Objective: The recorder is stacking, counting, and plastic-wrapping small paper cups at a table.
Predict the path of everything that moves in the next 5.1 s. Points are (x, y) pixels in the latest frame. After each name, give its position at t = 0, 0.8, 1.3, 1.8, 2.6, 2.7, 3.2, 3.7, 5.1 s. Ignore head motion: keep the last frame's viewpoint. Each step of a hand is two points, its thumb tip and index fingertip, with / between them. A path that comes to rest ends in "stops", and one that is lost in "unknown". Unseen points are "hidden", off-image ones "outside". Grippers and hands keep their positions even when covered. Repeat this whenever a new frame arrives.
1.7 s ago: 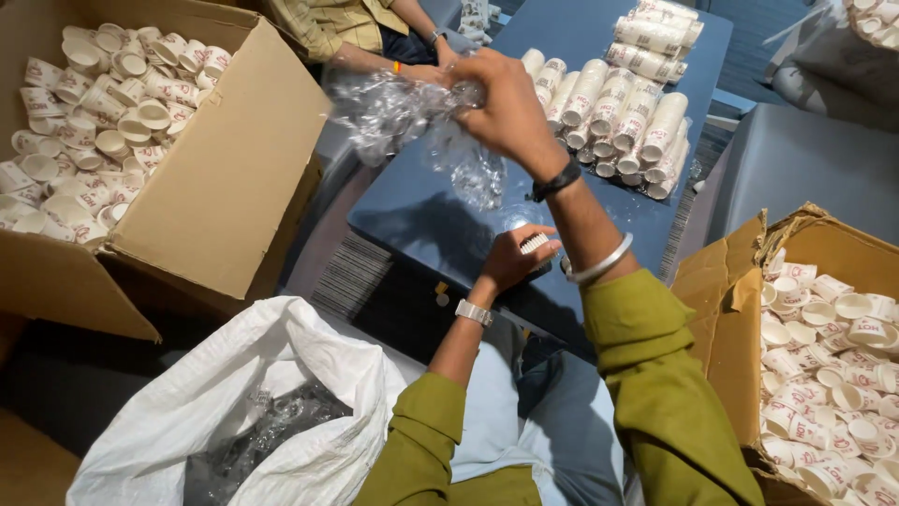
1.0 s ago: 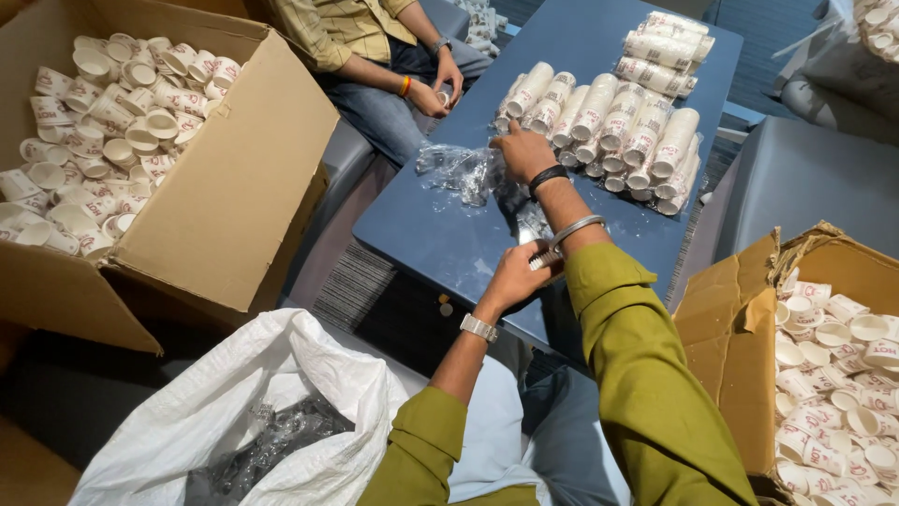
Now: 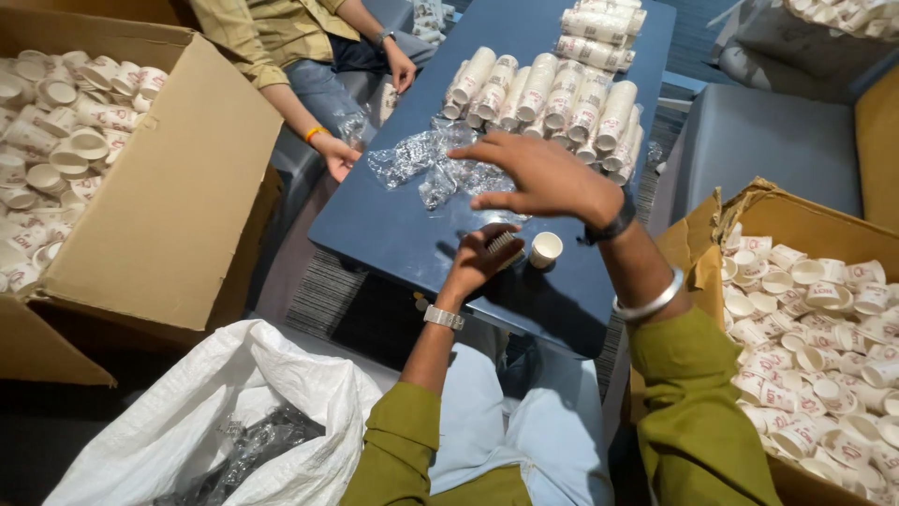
short nested stack of paper cups: (501, 245) (506, 259) (510, 261) (506, 264) (506, 265) (506, 267) (504, 266) (510, 261) (501, 265)
white paper cup with red print: hidden hidden hidden (566, 232) (548, 248) (550, 252) (553, 254) (553, 254) hidden
left hand: (523, 246)/(519, 230) (520, 263)/(525, 241) (522, 268)/(529, 247) (526, 264)/(528, 240) (528, 267)/(529, 243) (528, 267)/(528, 244) (525, 263)/(526, 242) (517, 262)/(521, 246) (516, 276)/(522, 255)
right hand: (474, 212)/(452, 153) (525, 279)/(525, 268) (527, 279)/(529, 268) (573, 248)/(577, 239) (565, 263)/(557, 251) (565, 266)/(558, 257) (550, 274)/(548, 261) (532, 275)/(532, 266) (518, 284)/(515, 272)

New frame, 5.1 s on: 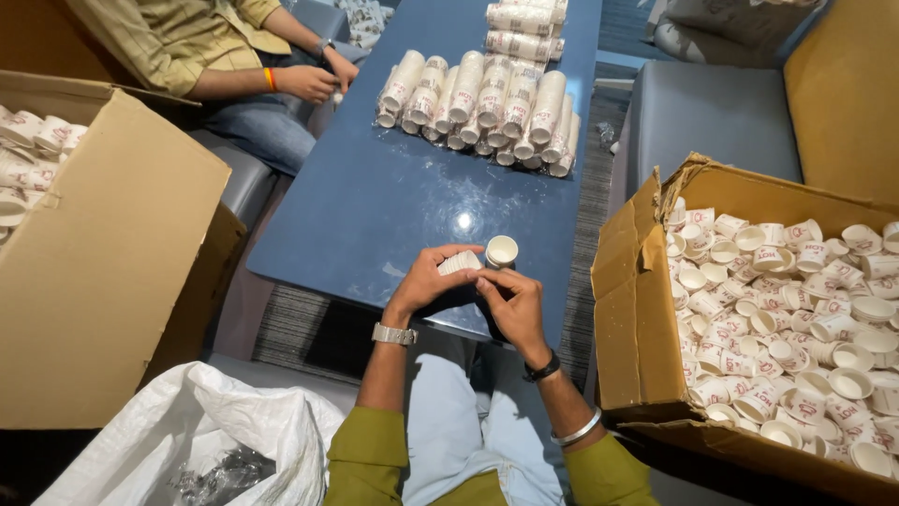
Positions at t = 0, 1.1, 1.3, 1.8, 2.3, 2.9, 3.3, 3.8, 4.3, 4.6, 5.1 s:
left hand: (475, 273)/(480, 252) (477, 268)/(482, 246) (477, 273)/(485, 247) (473, 264)/(481, 245) (473, 266)/(479, 242) (470, 259)/(475, 239) (440, 231)/(463, 231) (451, 243)/(472, 252) (455, 245)/(473, 249) stops
right hand: (477, 281)/(473, 271) (515, 266)/(512, 241) (478, 285)/(475, 271) (521, 251)/(519, 238) (528, 269)/(513, 255) (511, 250)/(510, 240) (531, 248)/(524, 239) (464, 281)/(464, 266) (520, 239)/(521, 234) (524, 255)/(515, 244) (460, 283)/(461, 273)

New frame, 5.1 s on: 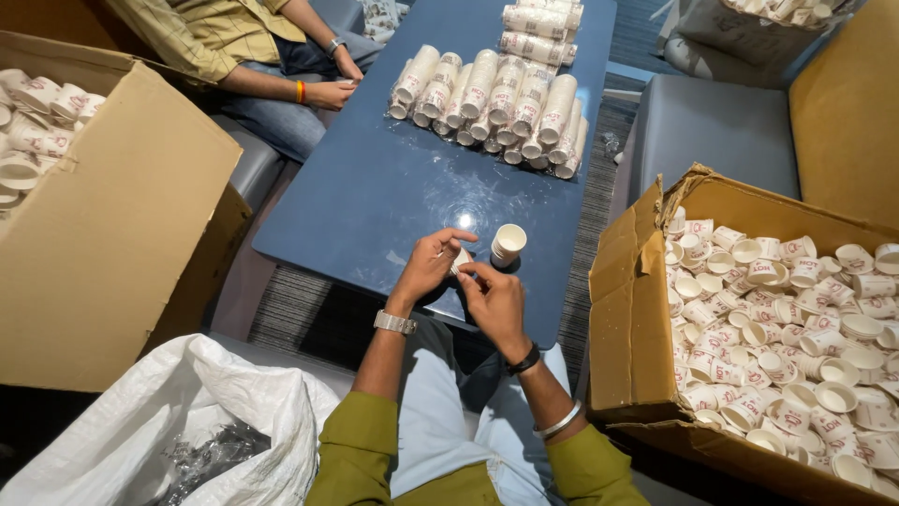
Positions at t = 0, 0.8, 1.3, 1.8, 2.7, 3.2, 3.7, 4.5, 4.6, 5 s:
left hand: (458, 242)/(474, 239) (447, 235)/(467, 228) (441, 236)/(462, 220) (441, 233)/(463, 221) (407, 226)/(457, 221) (427, 222)/(460, 228) (442, 224)/(466, 225) (456, 224)/(472, 226) stops
right hand: (460, 276)/(460, 267) (516, 258)/(507, 236) (504, 245)/(504, 234) (521, 255)/(509, 236) (522, 258)/(513, 239) (530, 283)/(535, 255) (708, 310)/(725, 289) (690, 341)/(695, 322) (700, 338)/(694, 315) (766, 303)/(772, 288)

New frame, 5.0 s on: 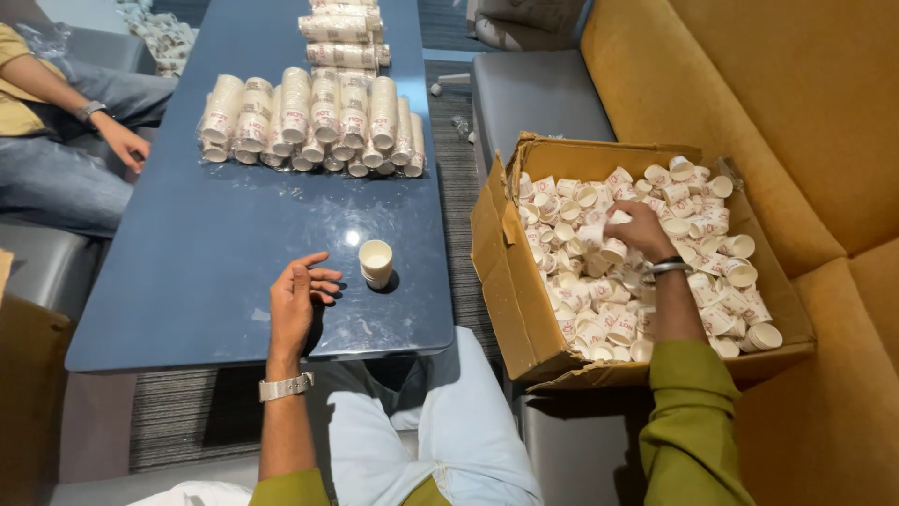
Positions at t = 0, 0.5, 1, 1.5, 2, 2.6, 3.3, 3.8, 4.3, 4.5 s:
handful of loose paper cups: (607, 242) (409, 220) (281, 267) (291, 266) (289, 266) hidden hidden hidden hidden hidden
white paper cup with red print: hidden hidden hidden hidden hidden (372, 204) (373, 250) (376, 246) hidden hidden
white paper cup with red print: hidden hidden hidden hidden hidden (282, 277) (287, 276) (293, 263) (384, 225) (379, 245)
left hand: (300, 262)/(325, 255) (264, 281)/(291, 240) (263, 260)/(270, 248) (275, 256)/(272, 251) (282, 258)/(281, 255) (256, 260)/(273, 248) (256, 262)/(283, 253) (264, 285)/(279, 243) (333, 247)/(304, 215) (329, 245)/(304, 213)
right hand: (605, 238)/(606, 224) (407, 216)/(418, 194) (280, 280)/(285, 260) (298, 287)/(296, 255) (303, 281)/(283, 256) (403, 230)/(381, 208) (367, 265)/(364, 250) (304, 277)/(301, 273) (395, 241)/(386, 230) (401, 257)/(385, 244)

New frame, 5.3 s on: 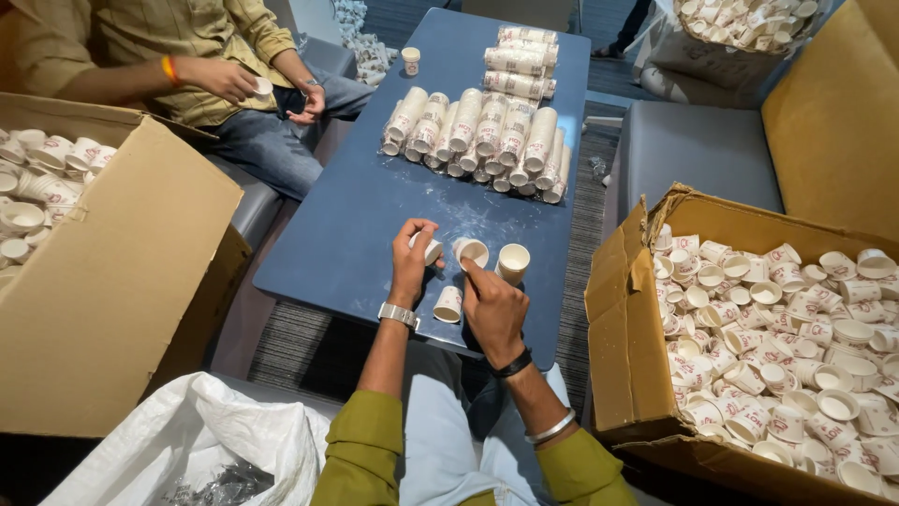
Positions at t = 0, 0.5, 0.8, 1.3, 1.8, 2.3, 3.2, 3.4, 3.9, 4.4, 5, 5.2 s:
white paper cup with red print: (427, 249) (424, 262) (431, 265) (423, 257) (422, 258) (440, 276) (434, 272) (436, 274) (435, 269) stops
white paper cup with red print: (471, 253) (441, 237) (439, 233) (426, 226) (425, 226) (452, 248) (443, 243) (445, 246) (485, 231) (515, 242) (512, 251) (512, 251)
white paper cup with red print: hidden hidden hidden (460, 216) (517, 250) (514, 256) hidden hidden hidden hidden hidden hidden
left hand: (430, 226)/(435, 228) (426, 229)/(434, 221) (434, 236)/(443, 222) (420, 226)/(430, 215) (417, 225)/(428, 216) (450, 253)/(459, 236) (441, 245)/(451, 229) (443, 249)/(455, 232) (433, 243)/(455, 227) (427, 241)/(448, 227) (402, 243)/(448, 228) (401, 241)/(446, 227)
right hand: (468, 275)/(464, 260) (439, 254)/(443, 246) (449, 250)/(446, 238) (466, 237)/(470, 226) (534, 269)/(523, 254) (463, 268)/(465, 253) (530, 273)/(519, 255) (499, 265)/(491, 248) (497, 257)/(489, 240) (532, 259)/(521, 245) (453, 278)/(452, 257) (447, 277)/(444, 254)

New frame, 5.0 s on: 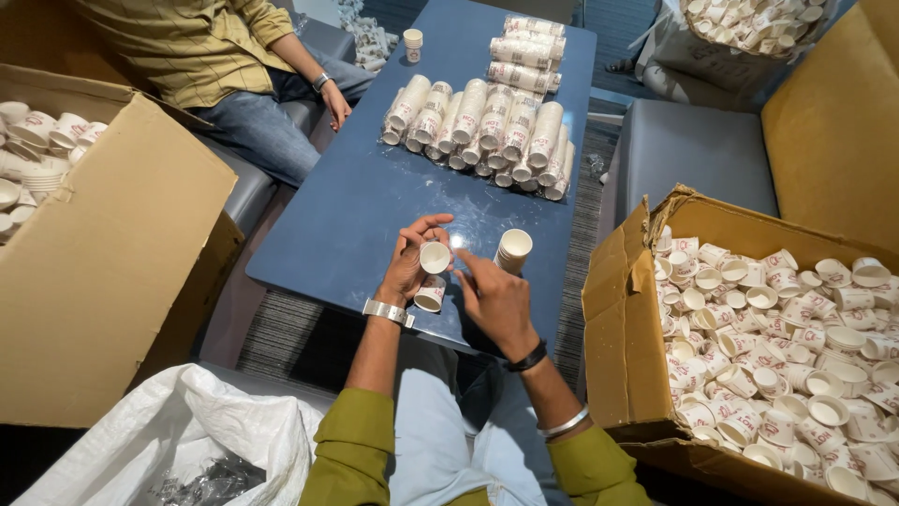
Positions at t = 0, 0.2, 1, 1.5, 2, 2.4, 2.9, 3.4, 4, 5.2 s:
white paper cup with red print: (435, 257) (433, 255) (525, 220) (514, 239) (514, 239) (514, 239) (514, 239) hidden hidden hidden
white paper cup with red print: (430, 294) (430, 294) (430, 294) (430, 294) (422, 287) (451, 266) (439, 251) (438, 254) (444, 262) (512, 238)
white paper cup with red print: hidden hidden hidden hidden hidden hidden (468, 243) (519, 235) (513, 240) hidden
left hand: (405, 232)/(450, 219) (404, 231)/(448, 217) (377, 215)/(428, 213) (381, 214)/(430, 215) (393, 217)/(435, 221) (437, 236)/(454, 254) (416, 226)/(439, 244) (419, 228)/(439, 246) (419, 251)/(450, 257) (424, 251)/(457, 250)
right hand: (457, 270)/(456, 249) (450, 269)/(448, 246) (543, 239)/(535, 222) (498, 271)/(488, 250) (430, 313)/(419, 290) (457, 258)/(459, 247) (478, 263)/(477, 254) (543, 253)/(530, 236) (449, 287)/(454, 265) (503, 250)/(514, 215)

